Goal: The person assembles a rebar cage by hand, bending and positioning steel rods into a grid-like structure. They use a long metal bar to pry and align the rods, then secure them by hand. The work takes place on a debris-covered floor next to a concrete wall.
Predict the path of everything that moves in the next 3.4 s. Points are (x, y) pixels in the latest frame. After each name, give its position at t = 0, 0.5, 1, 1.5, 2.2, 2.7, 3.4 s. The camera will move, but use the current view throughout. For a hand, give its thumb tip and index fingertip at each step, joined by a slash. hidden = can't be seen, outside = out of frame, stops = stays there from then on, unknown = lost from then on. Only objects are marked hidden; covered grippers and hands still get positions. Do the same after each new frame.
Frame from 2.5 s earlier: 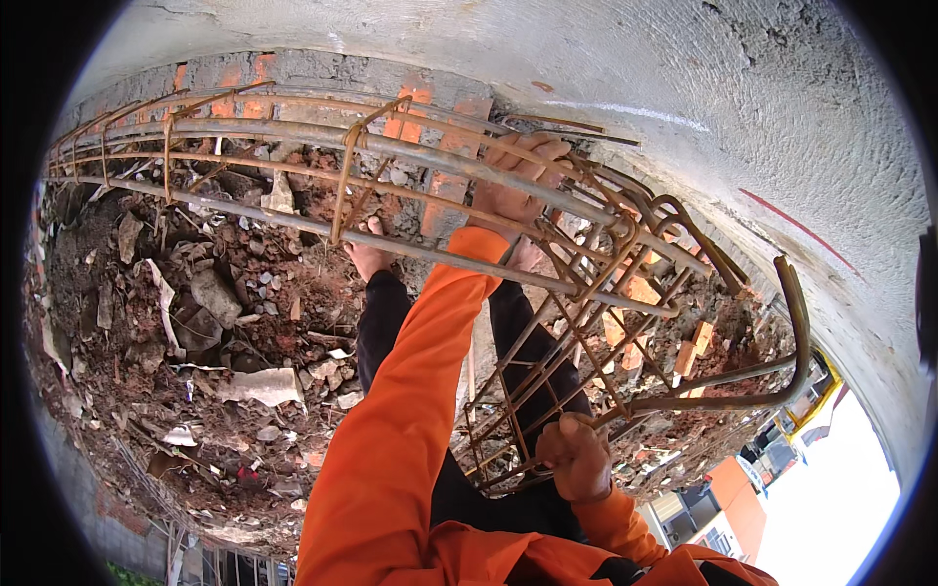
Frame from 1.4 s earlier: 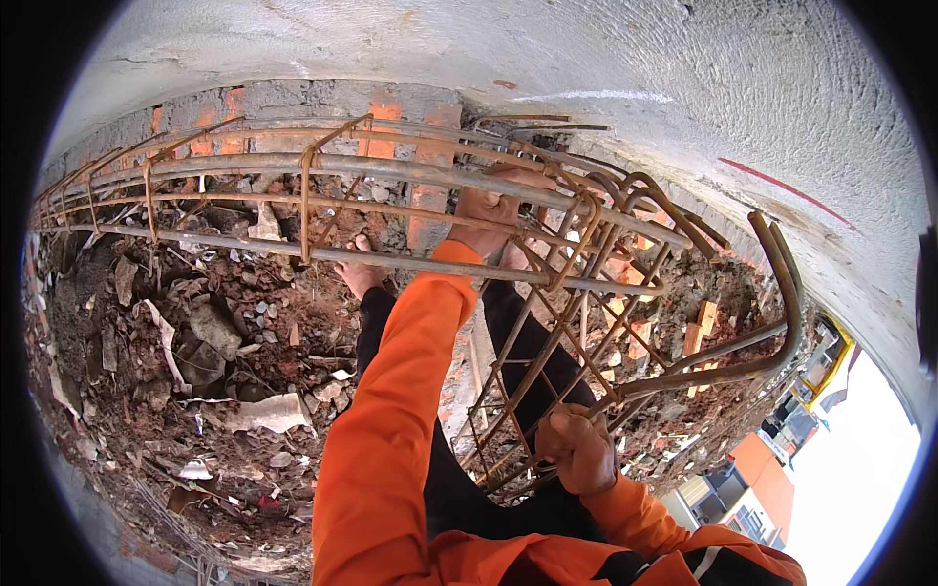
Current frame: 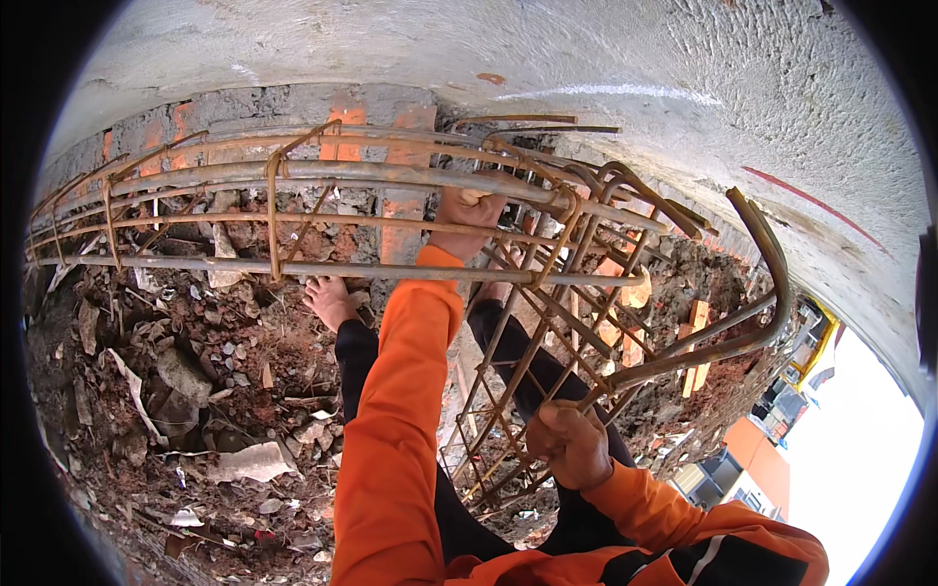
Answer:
long rebar cage with rusty stirrups: (264, 205) (264, 209) (265, 148) stops
rebar cage with hooked ends: (528, 396) (542, 399) (526, 430) (505, 419) (487, 398) (466, 395) (456, 392)
left hand: (492, 205)/(502, 180) (460, 196)/(462, 179) (467, 427)/(466, 390) (474, 425)/(467, 407) (434, 355)/(445, 358) (429, 341)/(444, 345) (404, 345)/(401, 340)
right hand: (551, 410)/(564, 439) (540, 401)/(551, 432) (516, 380)/(525, 413) (495, 384)/(497, 423) (549, 440)/(529, 418) (481, 347)/(477, 350) (478, 313)/(477, 315)

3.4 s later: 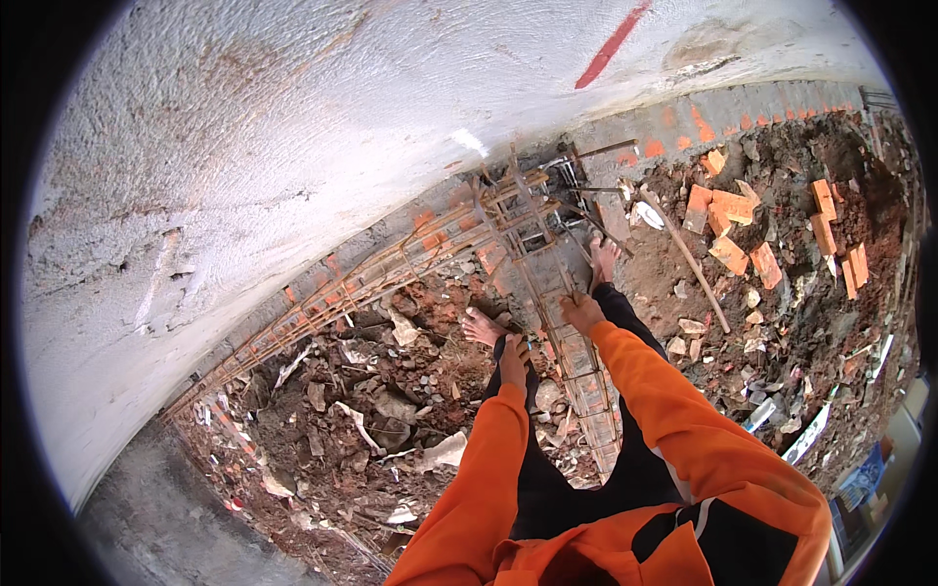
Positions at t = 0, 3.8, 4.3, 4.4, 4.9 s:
rebar cage with hooked ends: (575, 359) (582, 427) stops
right hand: (564, 295)/(573, 296) (626, 447)/(628, 443) (626, 448)/(627, 446) (624, 451)/(625, 448) (536, 409)/(536, 410)

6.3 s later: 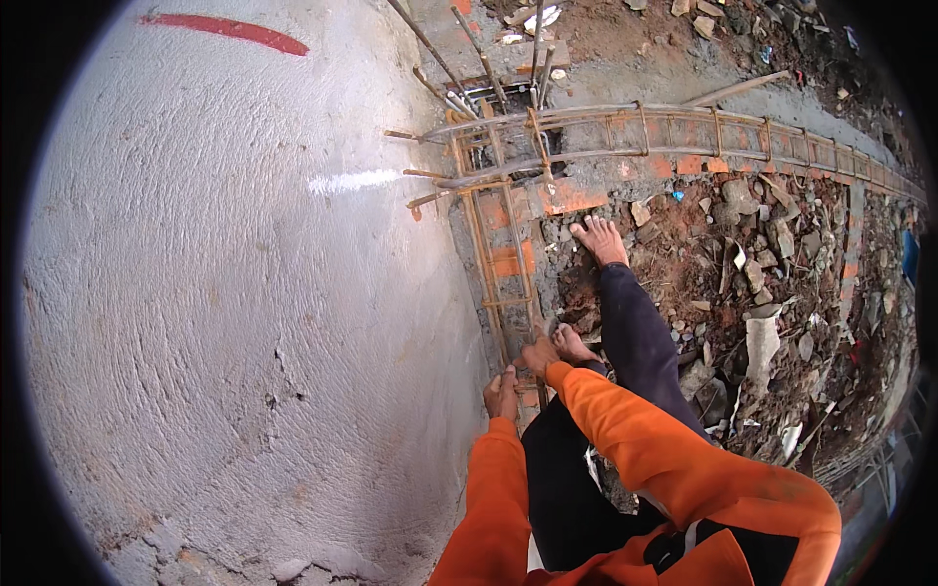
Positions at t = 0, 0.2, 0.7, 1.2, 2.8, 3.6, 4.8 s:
wooden stick: (737, 88) (737, 88) (737, 88) (737, 88) (737, 88) (741, 96) (837, 136)
left hand: (509, 361)/(515, 382) (501, 366)/(509, 384) (502, 358)/(480, 357) (520, 347)/(473, 327) (512, 408)/(487, 394) (600, 433)/(585, 437) (400, 230)/(389, 251)
right hand: (525, 351)/(536, 317) (517, 354)/(533, 324) (518, 344)/(526, 326) (505, 319)/(511, 316) (735, 413)/(738, 404) (721, 96)/(717, 96) (888, 221)/(885, 217)

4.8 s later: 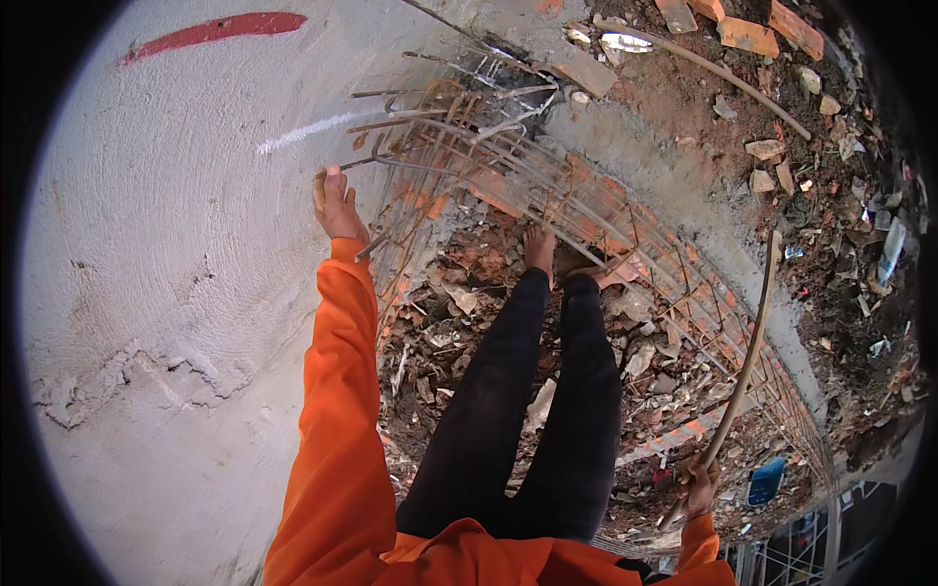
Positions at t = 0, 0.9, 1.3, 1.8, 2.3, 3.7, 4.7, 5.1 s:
rebar cage with hooked ends: (645, 264) (569, 235) (590, 227) (633, 229) (635, 228) (625, 232) (647, 256) (647, 256)
wooden stick: (744, 374) (559, 267) (559, 260) (555, 252) (548, 253) (544, 238) (569, 259) (568, 260)
left hand: (329, 172)/(325, 168) (317, 146)/(336, 151) (312, 149)/(327, 157) (302, 156)/(318, 170) (303, 165)/(315, 181) (309, 160)/(324, 174) (483, 264)/(500, 264) (561, 273)/(601, 296)
right hand: (695, 463)/(698, 458) (569, 298)/(583, 309) (573, 279)/(577, 302) (571, 274)/(578, 294) (550, 258)/(560, 281) (560, 277)/(572, 281) (584, 287)/(600, 314) (584, 292)/(593, 315)

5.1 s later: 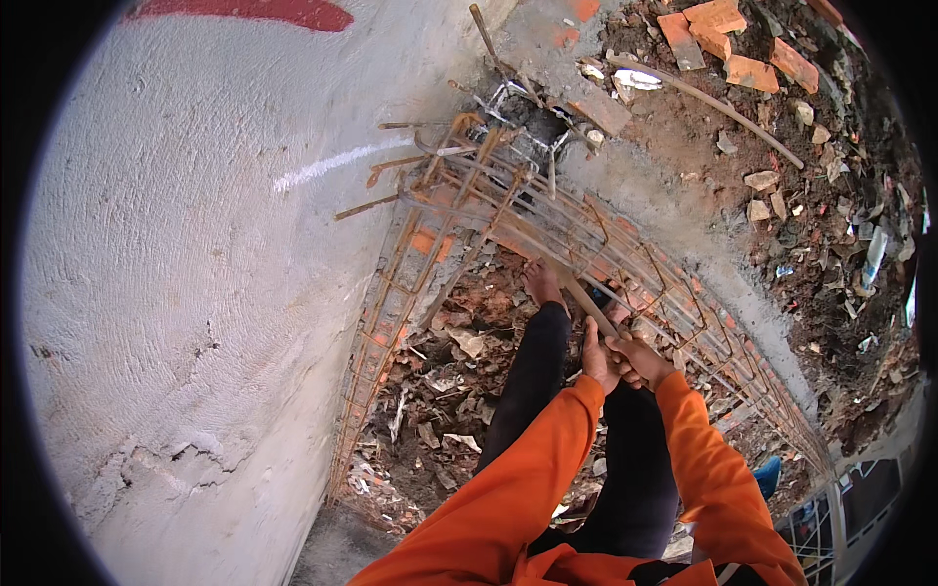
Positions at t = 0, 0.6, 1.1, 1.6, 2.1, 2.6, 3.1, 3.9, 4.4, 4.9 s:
wooden stick: (589, 305) (470, 329) (533, 322) (549, 321) (560, 311) (570, 304) (565, 303) (488, 291) (505, 301) (518, 298)
left hand: (582, 318)/(624, 338) (458, 372)/(475, 400) (346, 353)/(349, 342) (338, 364)/(338, 359) (551, 298)/(552, 306) (576, 288)/(578, 285) (569, 287)/(571, 297) (484, 294)/(496, 322) (504, 310)/(517, 342) (527, 311)/(528, 341)
right hand: (610, 336)/(618, 357) (452, 405)/(452, 422) (541, 366)/(544, 393) (564, 364)/(568, 386) (585, 365)/(586, 381) (602, 362)/(608, 365) (600, 359)/(599, 367) (491, 358)/(490, 371) (519, 372)/(514, 391) (533, 372)/(540, 390)

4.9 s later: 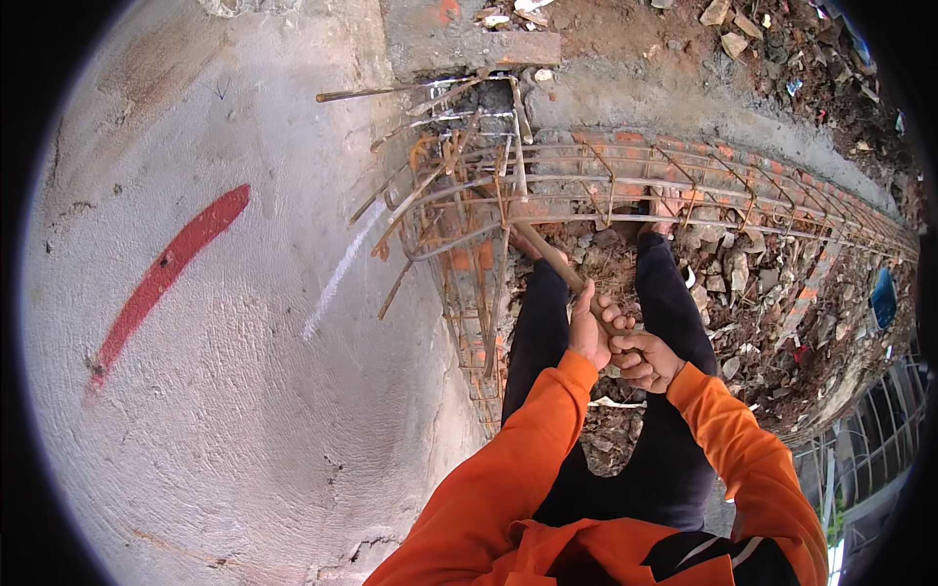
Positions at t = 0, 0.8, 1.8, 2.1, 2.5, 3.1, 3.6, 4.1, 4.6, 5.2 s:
wooden stick: (569, 275) (524, 300) (574, 275) (590, 256) (562, 286) (484, 308) (530, 307) (525, 307) (553, 302) (569, 298)
left hand: (584, 280)/(600, 307) (518, 311)/(540, 340) (592, 291)/(617, 310) (613, 271)/(640, 284) (570, 313)/(603, 338) (477, 343)/(486, 370) (489, 334)/(523, 327) (353, 328)/(402, 321) (456, 329)/(485, 336) (374, 315)/(418, 301)
right hand: (617, 335)/(630, 348) (534, 361)/(543, 366) (621, 327)/(623, 338) (646, 303)/(649, 312) (597, 342)/(604, 346) (483, 370)/(480, 375) (539, 348)/(538, 362) (542, 347)/(538, 356) (577, 346)/(583, 353) (596, 352)/(594, 350)

